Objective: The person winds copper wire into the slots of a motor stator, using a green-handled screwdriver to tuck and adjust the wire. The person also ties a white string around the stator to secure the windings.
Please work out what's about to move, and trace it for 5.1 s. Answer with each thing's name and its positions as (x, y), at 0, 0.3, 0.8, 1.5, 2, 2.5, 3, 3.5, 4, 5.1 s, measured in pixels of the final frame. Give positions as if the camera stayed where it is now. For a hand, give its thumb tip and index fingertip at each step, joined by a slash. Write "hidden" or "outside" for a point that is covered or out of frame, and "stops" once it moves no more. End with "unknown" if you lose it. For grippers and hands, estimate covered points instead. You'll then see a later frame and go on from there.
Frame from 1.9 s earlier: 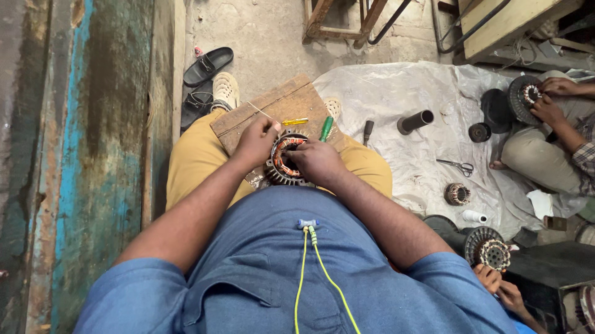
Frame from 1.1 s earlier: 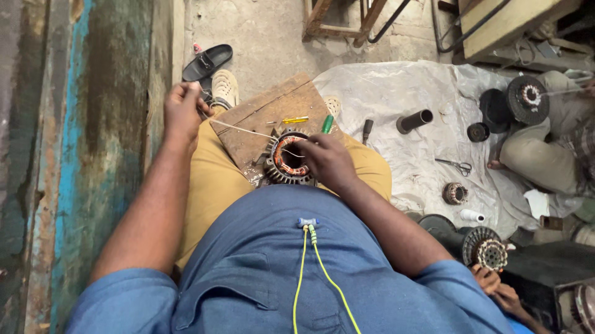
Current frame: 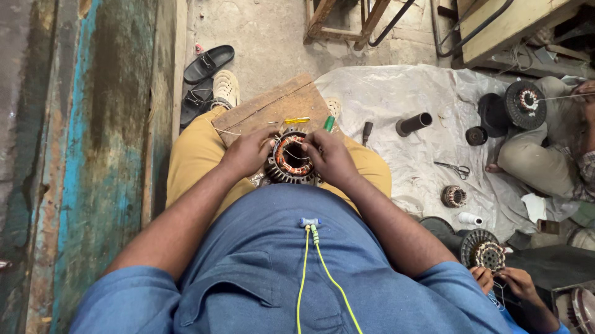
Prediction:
white string: (229, 133) (228, 133) (278, 144) (271, 141) (268, 141) (277, 136) (276, 132) (275, 132) (273, 130) (260, 116)
left hand: (272, 144)/(277, 131) (273, 143)/(275, 133) (275, 143)/(272, 137) (273, 145)/(268, 142) (273, 144)/(269, 144) (271, 131)/(266, 132) (266, 118)/(260, 121) (261, 117)/(255, 120) (257, 110)/(253, 114) (239, 86)/(238, 90)
right hand: (304, 146)/(309, 145) (294, 150)/(296, 148) (294, 164)/(295, 160) (297, 139)/(295, 139) (301, 145)/(299, 148) (299, 147)/(298, 151) (297, 152)/(298, 155) (299, 158)/(303, 159) (300, 157)/(301, 153) (296, 165)/(289, 153)

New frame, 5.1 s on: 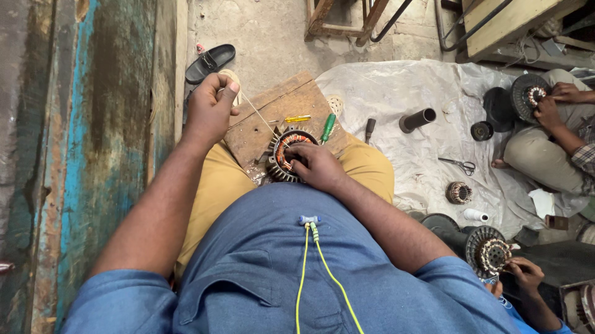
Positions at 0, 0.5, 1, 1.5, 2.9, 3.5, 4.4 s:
green-handled screwdriver: (327, 132) (327, 132) (327, 132) (327, 132) (343, 123) (311, 148) (323, 136)
white string: (258, 113) (253, 109) (259, 108) (272, 115) (255, 107) (253, 105) (252, 101)
left hand: (236, 83)/(234, 88) (229, 73)/(227, 77) (241, 81)/(237, 83) (272, 131)/(272, 122) (258, 120)/(256, 130) (260, 119)/(260, 128) (256, 116)/(259, 124)
right hand: (294, 163)/(287, 150) (294, 160)/(290, 149) (272, 131)/(265, 128) (271, 102)/(266, 106) (350, 143)/(350, 144) (337, 167)/(338, 165) (345, 164)/(347, 164)

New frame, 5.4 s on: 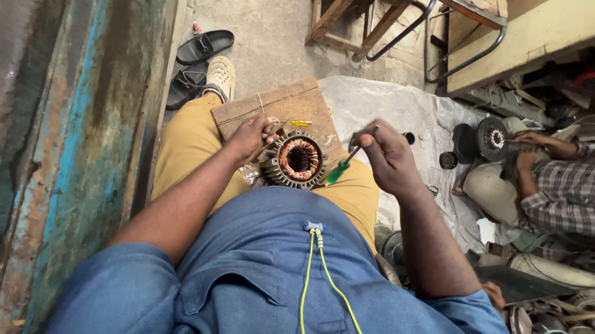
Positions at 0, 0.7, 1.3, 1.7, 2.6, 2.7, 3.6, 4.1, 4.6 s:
green-handled screwdriver: (343, 165) (302, 141) (292, 129) (313, 146) (291, 135) (321, 162) (312, 152) (303, 136) (379, 156)
white string: (261, 104) (259, 103) (258, 103) (259, 103) (259, 104) (260, 104) (260, 103) (261, 103) (267, 142)
left hand: (266, 117)/(266, 129) (272, 121)/(269, 134) (273, 122)/(269, 134) (273, 123)/(270, 133) (274, 122)/(271, 133) (274, 123)/(272, 132) (274, 123)/(270, 134) (267, 120)/(264, 131) (228, 119)/(229, 129)
right hand: (361, 137)/(355, 143) (293, 99)/(297, 113) (298, 99)/(299, 108) (297, 103)/(299, 113) (296, 105)/(294, 111) (294, 112)/(296, 119) (306, 114)/(305, 118) (322, 114)/(318, 115) (409, 160)/(406, 156)

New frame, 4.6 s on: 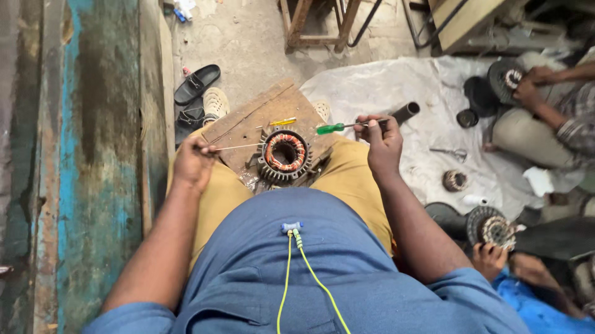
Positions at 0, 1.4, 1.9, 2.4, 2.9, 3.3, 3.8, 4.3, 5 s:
green-handled screwdriver: (340, 127) (320, 160) (319, 165) (317, 166) (317, 166) (315, 166) (317, 166) stops
white string: (239, 147) (231, 173) (232, 174) (231, 173) (231, 171) (231, 169) (232, 168) stops
left hand: (195, 136)/(199, 145) (199, 167)/(204, 176) (200, 167)/(206, 176) (200, 166)/(207, 175) (204, 164)/(209, 173) (204, 161)/(210, 170) stops
right hand: (372, 122)/(370, 118) (331, 171)/(325, 168) (323, 177)/(318, 173) (320, 181)/(319, 173) (320, 180)/(318, 173) (319, 179)/(319, 172) stops

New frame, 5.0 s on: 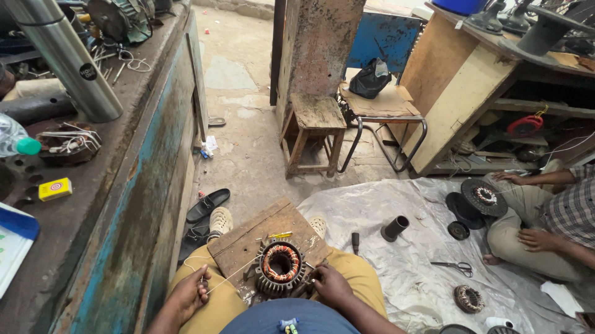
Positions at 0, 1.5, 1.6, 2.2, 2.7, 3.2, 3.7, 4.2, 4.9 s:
white string: (232, 275) (233, 276) (237, 270) (237, 272) (231, 253) (305, 225) (330, 225) (368, 272) (352, 251)
left hand: (205, 266)/(207, 277) (205, 265)/(211, 272) (215, 259)/(223, 267) (288, 285)/(288, 295) (278, 273)/(277, 281) (234, 239)/(239, 242) (226, 242)/(230, 247) (251, 256)/(255, 252) (215, 243)/(221, 247)
right hand: (314, 281)/(314, 274) (315, 279)/(314, 271) (319, 271)/(319, 262) (296, 267)/(276, 264) (325, 238)/(291, 242) (470, 224)/(403, 204) (559, 249)/(496, 188) (560, 275)/(543, 270) (547, 239)/(535, 235)

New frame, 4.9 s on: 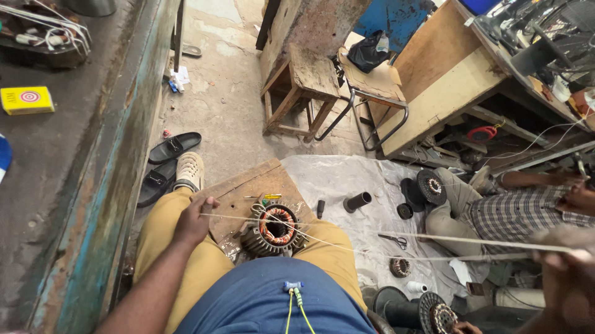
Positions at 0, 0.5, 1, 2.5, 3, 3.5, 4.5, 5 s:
white string: (372, 234) (170, 209) (217, 201) (237, 217) (258, 232) (292, 247) (320, 284) (323, 283)
left hand: (213, 198)/(215, 202) (165, 193)/(190, 198) (174, 192)/(193, 198) (223, 192)/(242, 207) (130, 161)/(134, 174) (206, 217)/(184, 222) (312, 285)/(312, 282) (320, 285)/(321, 282)
right hand: (558, 256)/(549, 251) (394, 42)/(379, 52) unknown

